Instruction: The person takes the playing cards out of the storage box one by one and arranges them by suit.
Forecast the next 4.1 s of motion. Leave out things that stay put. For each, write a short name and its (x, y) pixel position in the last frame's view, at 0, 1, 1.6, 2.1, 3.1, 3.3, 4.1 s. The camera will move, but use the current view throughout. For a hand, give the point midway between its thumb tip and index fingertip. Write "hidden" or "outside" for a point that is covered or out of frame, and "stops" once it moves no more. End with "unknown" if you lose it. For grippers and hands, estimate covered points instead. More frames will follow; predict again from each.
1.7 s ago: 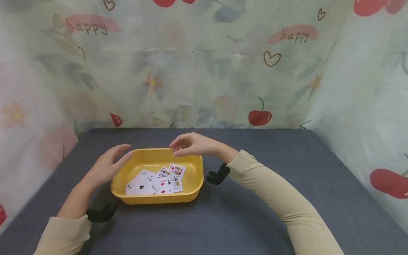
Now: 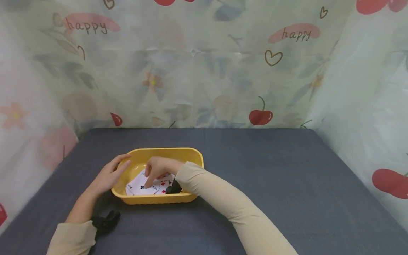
ace of clubs playing card: (142, 186) (145, 187) (153, 175) (167, 160) (211, 139) (214, 141) (212, 147)
right hand: (149, 179) (150, 181) (157, 167) (172, 152) (217, 134) (220, 137) (218, 143)

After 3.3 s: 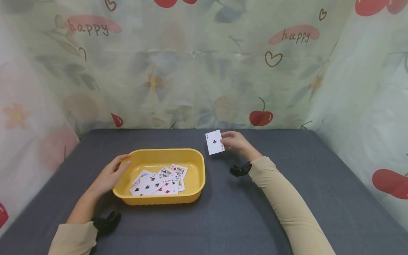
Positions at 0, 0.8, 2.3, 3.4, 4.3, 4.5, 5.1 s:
ace of clubs playing card: (215, 142) (212, 148) stops
five of spades playing card: (147, 186) (147, 186) (147, 186) (148, 186) (151, 177) (154, 171) (181, 154)
right hand: (220, 138) (218, 143) (173, 151) (148, 179) (156, 169) (160, 163) (188, 147)

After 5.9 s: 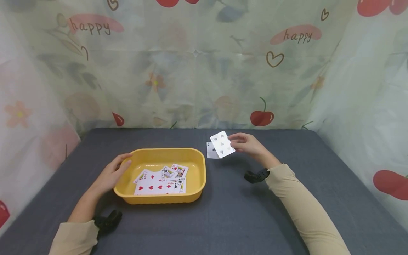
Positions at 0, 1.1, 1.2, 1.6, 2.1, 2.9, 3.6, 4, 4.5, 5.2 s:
five of spades playing card: (222, 144) (233, 149) stops
three of hearts playing card: (150, 187) (150, 187) (150, 187) (150, 187) (150, 187) (150, 187) (151, 187) (151, 190) (153, 175) (186, 151)
right hand: (228, 141) (239, 146) (239, 146) (239, 144) (206, 142) (162, 162) (156, 179) (159, 182) (164, 167) (195, 149)

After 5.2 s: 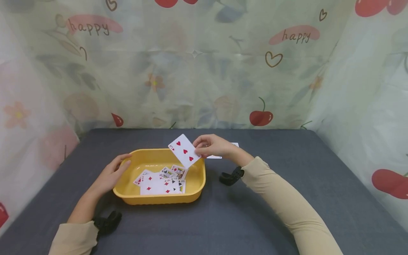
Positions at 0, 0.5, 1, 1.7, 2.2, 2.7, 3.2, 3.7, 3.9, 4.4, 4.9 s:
three of hearts playing card: (185, 151) (204, 145) (234, 141) (251, 149) stops
right hand: (195, 150) (212, 146) (240, 141) (256, 148) (257, 147) (231, 142) (188, 148) (164, 163) (161, 169) (159, 177) (162, 183)

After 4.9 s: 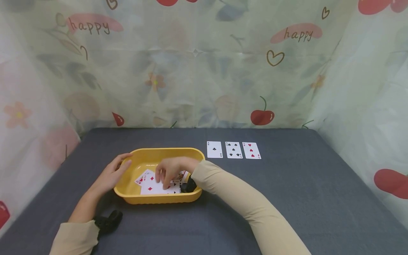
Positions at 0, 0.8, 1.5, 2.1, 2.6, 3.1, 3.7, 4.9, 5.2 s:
four of diamonds playing card: (159, 186) (159, 186) (163, 182) (179, 164) (200, 150) (225, 147) (261, 145) (269, 151) (269, 152)
right hand: (163, 183) (166, 185) (168, 173) (185, 154) (207, 147) (231, 144) (266, 143) (275, 147) (260, 143)

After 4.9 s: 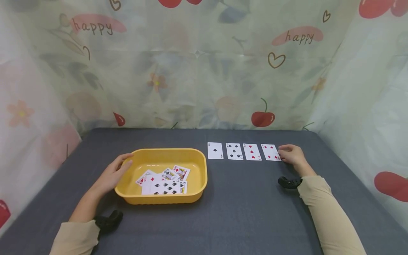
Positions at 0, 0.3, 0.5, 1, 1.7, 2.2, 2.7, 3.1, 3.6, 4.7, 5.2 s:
eight of spades playing card: (165, 187) (165, 187) (165, 187) (165, 187) (165, 187) (165, 187) (165, 187) (165, 188) (163, 183) (174, 158) (189, 153)
right hand: (276, 149) (261, 145) (246, 143) (202, 146) (165, 159) (164, 174) (168, 182) (169, 183) (169, 175) (180, 150) (196, 147)

